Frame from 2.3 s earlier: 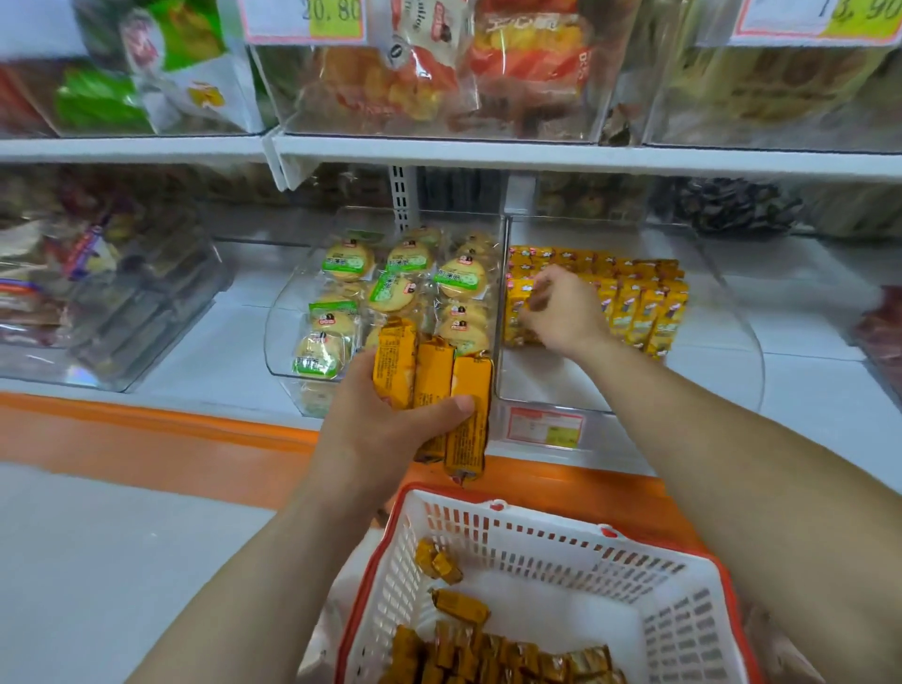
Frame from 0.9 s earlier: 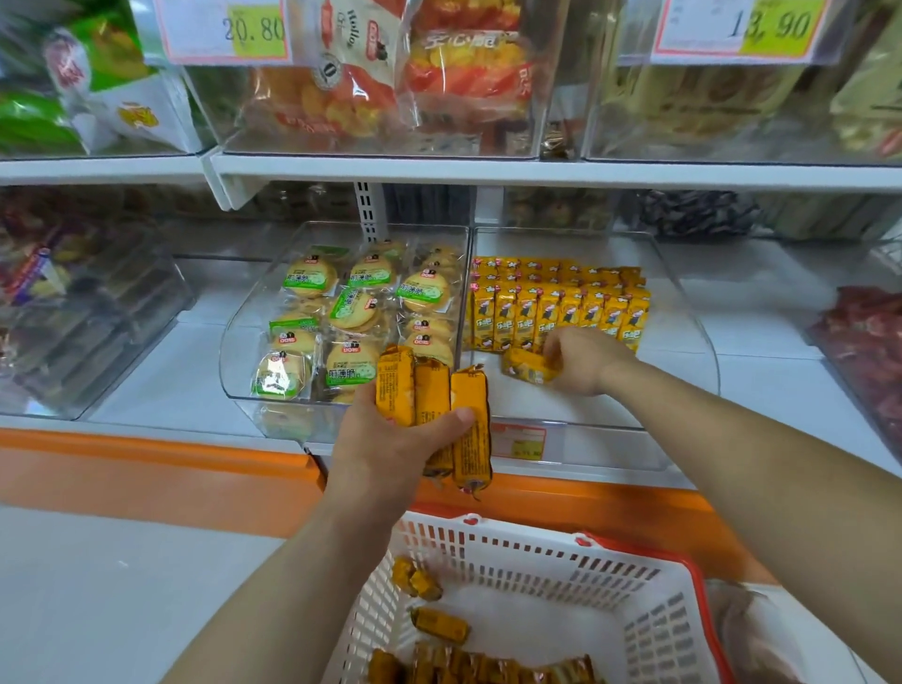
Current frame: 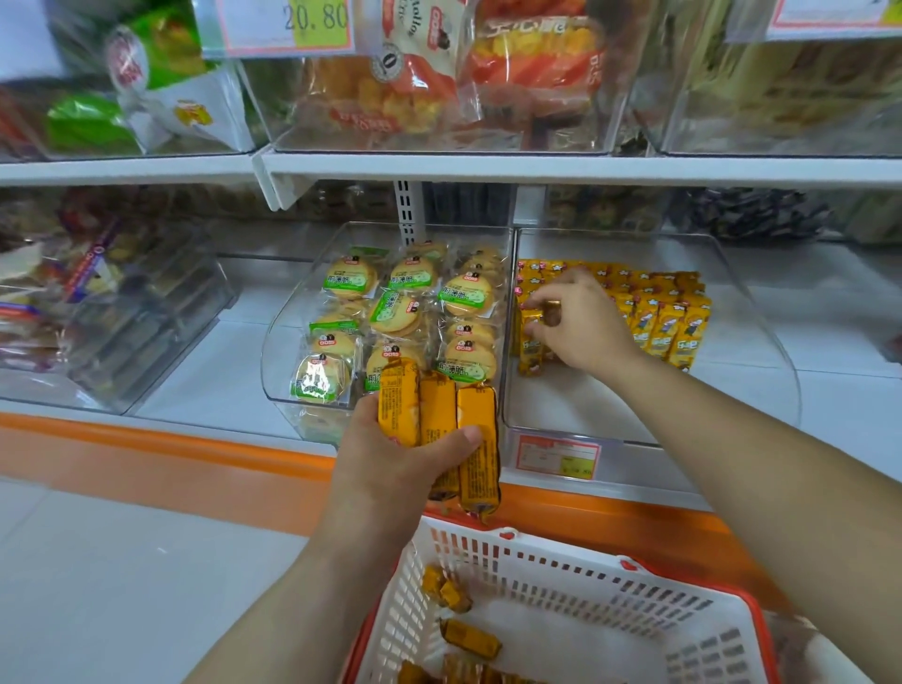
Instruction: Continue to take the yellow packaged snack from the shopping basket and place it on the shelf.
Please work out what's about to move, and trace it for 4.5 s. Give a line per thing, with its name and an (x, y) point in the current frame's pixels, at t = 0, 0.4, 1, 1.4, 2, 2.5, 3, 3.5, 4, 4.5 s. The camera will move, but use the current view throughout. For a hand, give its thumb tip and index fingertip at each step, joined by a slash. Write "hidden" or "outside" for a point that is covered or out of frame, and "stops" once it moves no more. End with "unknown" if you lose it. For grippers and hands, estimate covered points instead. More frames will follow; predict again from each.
yellow snack packet: (478, 446) (489, 441) (578, 436) (605, 454) (606, 464) (600, 327) (553, 339) stops
yellow snack packet: (438, 423) (446, 419) (521, 423) (536, 430) (521, 411) (495, 411) (488, 417) (489, 418) (581, 424) (614, 479)
yellow snack packet: (400, 405) (407, 403) (481, 405) (497, 407) (478, 396) (453, 394) (445, 397) (448, 401) (493, 411) (498, 418)
left hand: (474, 429)/(437, 400) (488, 426)/(447, 396) (569, 442)/(524, 404) (584, 446)/(538, 410) (573, 421)/(524, 385) (535, 414)/(499, 391) (521, 417)/(483, 395) (526, 417)/(489, 401) (545, 434)/(538, 419) (561, 441)/(540, 419)
right hand: (526, 326)/(527, 302) (542, 353)/(533, 345) (579, 403)/(563, 385) (604, 421)/(598, 369) (582, 479)/(580, 372) (587, 330)/(606, 287) (554, 340)/(569, 319) (581, 350)/(602, 324) (614, 412)/(584, 357) (621, 465)/(639, 463)

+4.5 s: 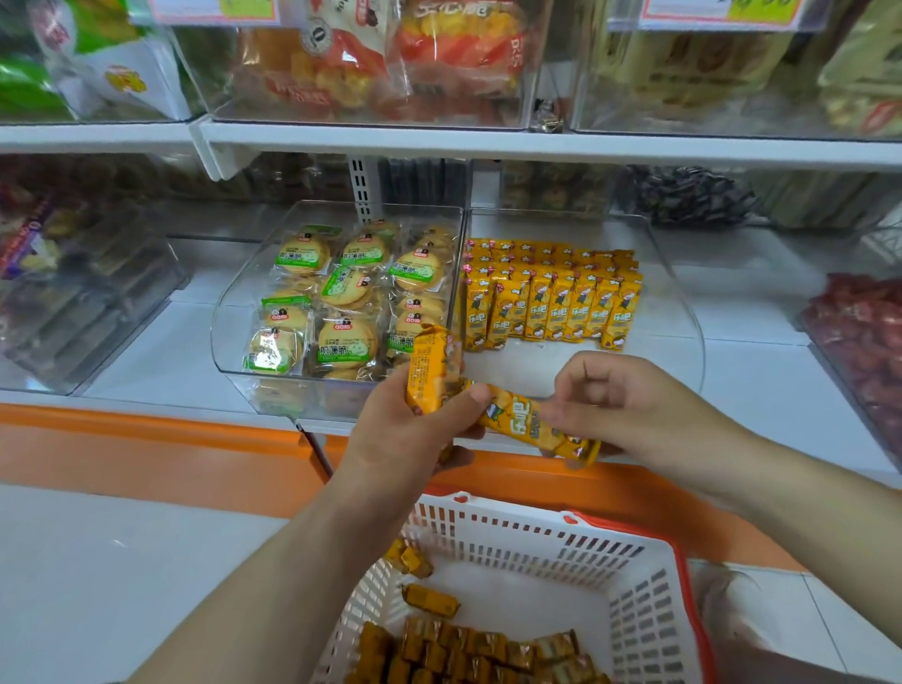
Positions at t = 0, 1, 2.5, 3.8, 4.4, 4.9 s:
yellow snack packet: (536, 426) (523, 324) (517, 314) stops
yellow snack packet: (428, 371) (434, 379) (504, 398) (538, 322) stops
left hand: (483, 389)/(473, 376) (442, 370)/(441, 365) (523, 396)/(500, 367) (466, 400)/(453, 370) (462, 633)/(448, 599) (476, 651)/(456, 614)
right hand: (534, 407)/(553, 408) (516, 330)/(530, 322) (525, 376)/(520, 328) (562, 331)/(569, 334) (519, 625)/(525, 608) (479, 640)/(483, 633)

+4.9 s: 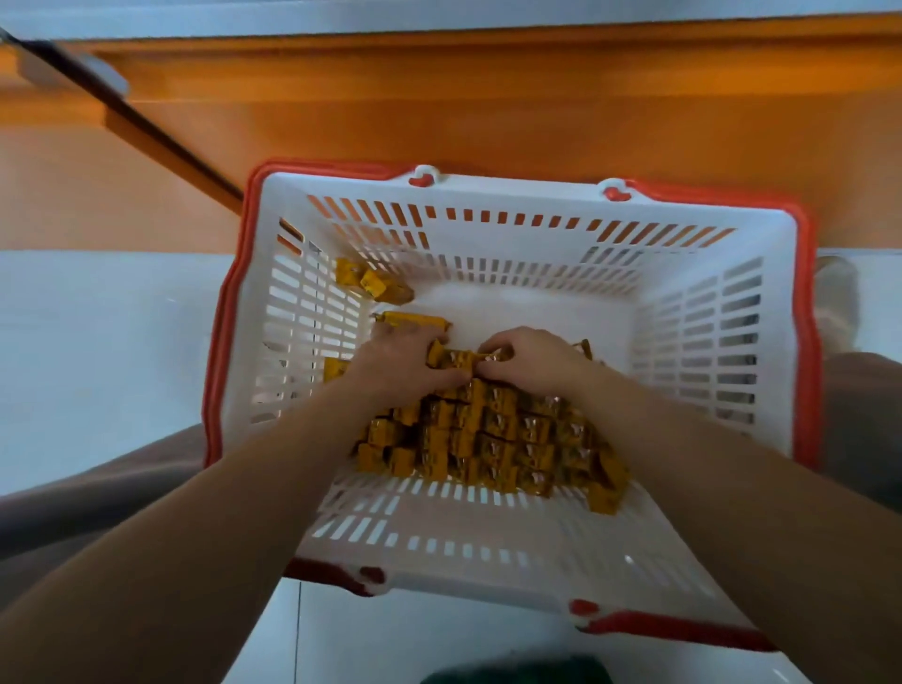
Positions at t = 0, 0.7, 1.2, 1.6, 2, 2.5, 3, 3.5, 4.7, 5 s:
yellow snack packet: (493, 357) (484, 337) (486, 332) (508, 314) (634, 233) hidden hidden hidden hidden hidden
yellow snack packet: hidden hidden hidden (474, 347) (619, 175) hidden hidden hidden hidden hidden
yellow snack packet: (459, 362) (442, 327) (450, 320) (456, 318) (517, 269) hidden hidden hidden hidden hidden
yellow snack packet: (435, 355) (418, 329) (431, 315) (436, 296) (428, 238) hidden hidden hidden hidden hidden
left hand: (467, 372)/(443, 337) (439, 355)/(433, 301) (448, 337)/(428, 310) (461, 317)/(447, 291) (568, 177)/(518, 177) unknown
right hand: (471, 361)/(477, 352) (465, 334)/(463, 340) (462, 329)/(495, 312) (482, 331)/(490, 287) (654, 116)/(562, 116) unknown

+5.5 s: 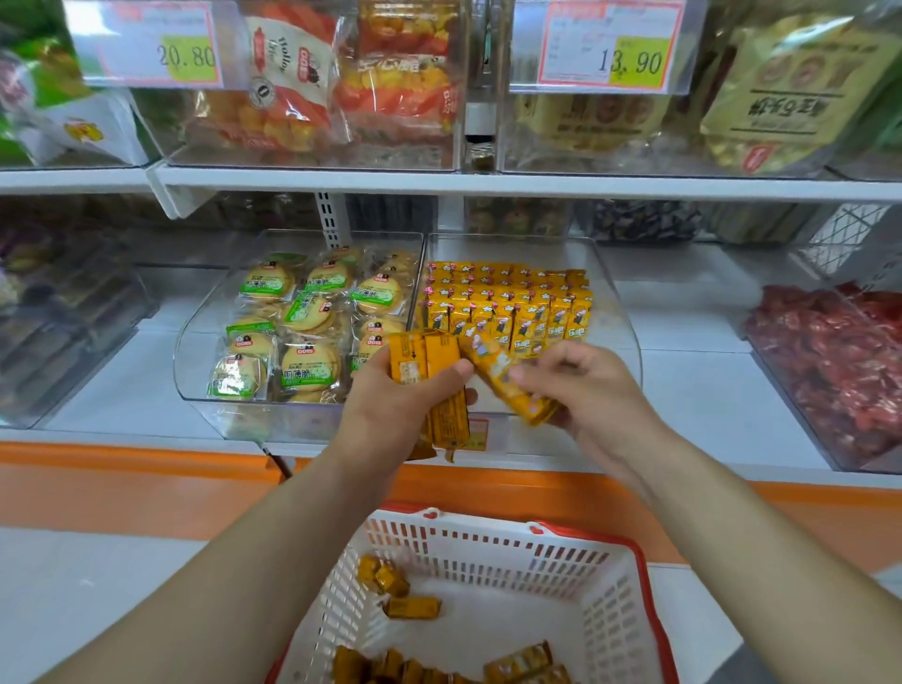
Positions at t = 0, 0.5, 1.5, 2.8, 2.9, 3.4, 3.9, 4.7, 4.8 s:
yellow snack packet: (507, 375) (532, 358) (542, 339) stops
yellow snack packet: (447, 391) (432, 393) (445, 399) (522, 391) (525, 396) (540, 407) (571, 337) (565, 351) (565, 351)
yellow snack packet: (409, 367) (396, 364) (412, 369) (460, 413) (452, 405) (446, 398) (452, 398) stops
left hand: (463, 362)/(447, 352) (451, 366)/(429, 355) (463, 371)/(441, 360) (501, 403)/(493, 383) (491, 389)/(484, 375) (480, 379)/(480, 376) stops
right hand: (505, 380)/(534, 377) (536, 340)/(554, 309) (547, 327)/(556, 310) (541, 357)/(533, 348) (529, 375)/(546, 375) (524, 393)/(521, 349) (570, 334)/(565, 301) (566, 337)/(572, 316) (565, 339)/(575, 318)

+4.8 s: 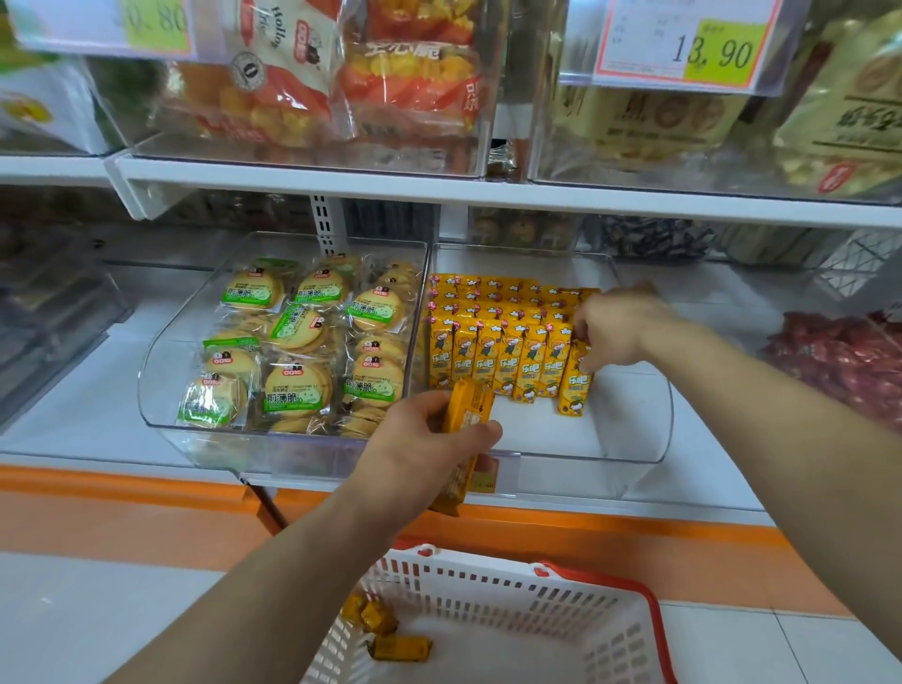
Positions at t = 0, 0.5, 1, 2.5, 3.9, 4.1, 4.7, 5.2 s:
yellow snack packet: (462, 440) (465, 431) (536, 468) (619, 368) (619, 362) (619, 338) (613, 355) (628, 414)
left hand: (495, 419)/(490, 417) (496, 415)/(470, 395) (565, 474)/(535, 442) (499, 443)/(488, 395) (583, 367)/(583, 331) (572, 356)/(571, 330) (571, 350)/(570, 312) (461, 644)/(451, 614)
right hand: (578, 363)/(589, 340) (569, 361)/(580, 330) (531, 407)/(512, 405) (611, 350)/(622, 331) (603, 344)/(599, 329) (606, 329)/(604, 302) (602, 347)/(616, 333) (535, 642)/(530, 621)

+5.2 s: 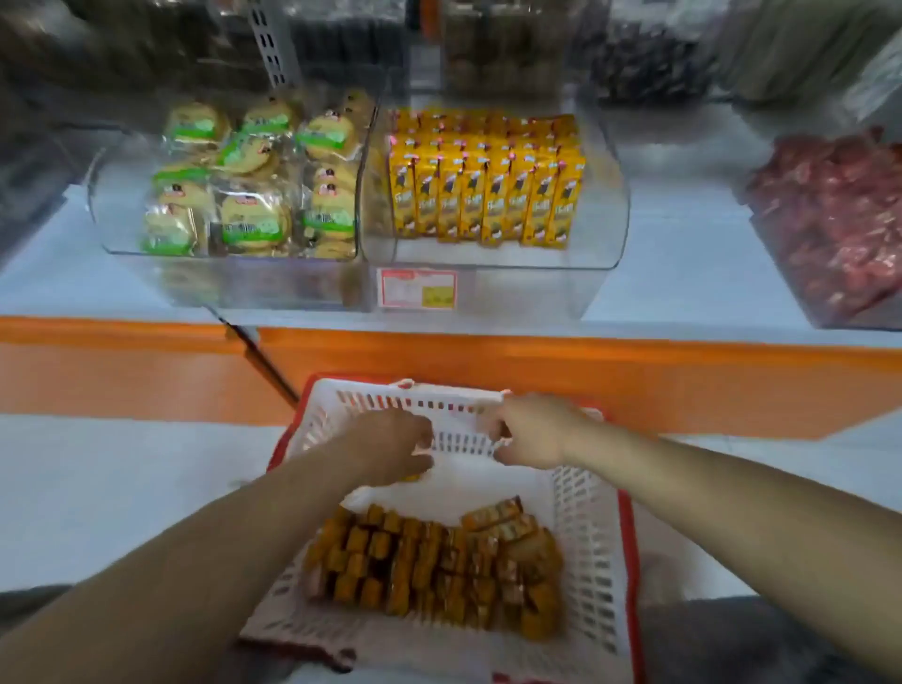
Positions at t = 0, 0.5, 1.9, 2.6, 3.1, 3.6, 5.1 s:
bunch of yellow snack packets: hidden (419, 541) (426, 516) (423, 479) (389, 402) (360, 302) (275, 237)
yellow snack packet: hidden (474, 525) (468, 495) (465, 472) (457, 394) (498, 296) (414, 202)
left hand: (432, 458)/(425, 441) (444, 559)/(426, 527) (429, 488)/(422, 500) (438, 454)/(415, 457) (433, 398)/(411, 387) (420, 291)/(374, 260) (319, 232)/(252, 161)
right hand: (495, 453)/(493, 441) (449, 531)/(474, 522) (446, 521)/(455, 506) (437, 489)/(437, 472) (429, 402)/(414, 388) (443, 272)/(448, 291) (407, 197)/(418, 164)

